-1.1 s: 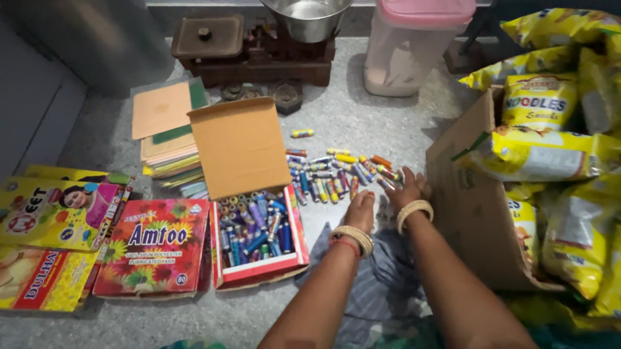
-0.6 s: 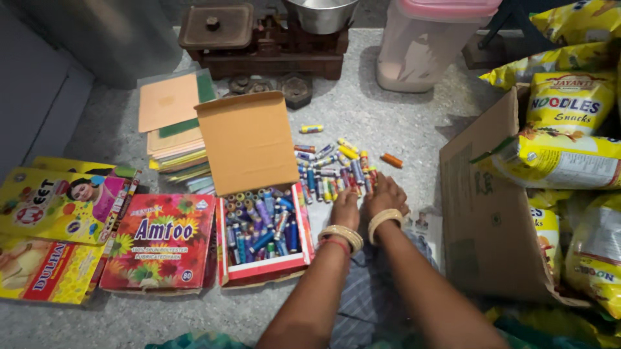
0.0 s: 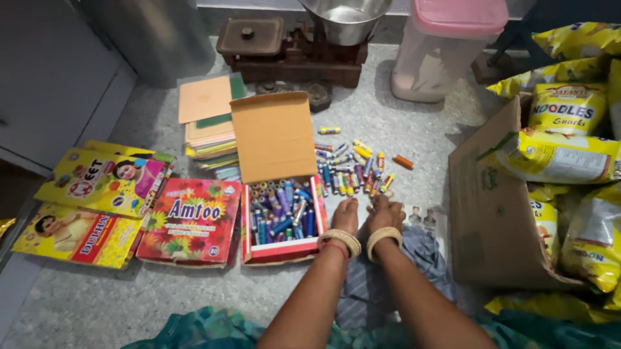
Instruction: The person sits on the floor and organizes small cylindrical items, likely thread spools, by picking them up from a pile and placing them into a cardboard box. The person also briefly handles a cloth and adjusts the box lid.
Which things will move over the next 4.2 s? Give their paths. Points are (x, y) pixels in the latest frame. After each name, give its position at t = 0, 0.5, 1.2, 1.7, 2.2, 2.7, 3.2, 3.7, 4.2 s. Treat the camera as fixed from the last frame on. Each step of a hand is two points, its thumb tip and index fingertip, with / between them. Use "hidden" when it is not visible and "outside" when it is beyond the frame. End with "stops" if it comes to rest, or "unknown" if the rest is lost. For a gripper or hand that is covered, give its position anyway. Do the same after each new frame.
small bunch of thread spools: (371, 203) (358, 207) (277, 198) (277, 206) hidden hidden hidden hidden hidden
orange thread spool: (403, 162) (403, 162) (403, 162) (403, 162) (403, 162) (394, 173) (385, 185) (376, 196) (357, 202)
bunch of green and pale thread spools: (386, 184) (386, 184) (386, 184) (386, 184) (386, 184) (386, 184) (374, 194) (362, 199) (360, 199)
left hand: (354, 201)/(353, 199) (349, 205)/(350, 203) (263, 197)/(270, 194) (263, 203)/(268, 200) (344, 186)/(346, 181) (388, 204)/(388, 197) (379, 218)/(372, 208) (365, 224)/(358, 203) (357, 208)/(356, 204)
right hand: (371, 210)/(377, 198) (354, 211)/(359, 200) (276, 209)/(279, 190) (277, 213)/(279, 204) (347, 184)/(346, 175) (391, 171)/(393, 161) (383, 186)/(382, 180) (374, 195)/(374, 193) (361, 200)/(368, 195)

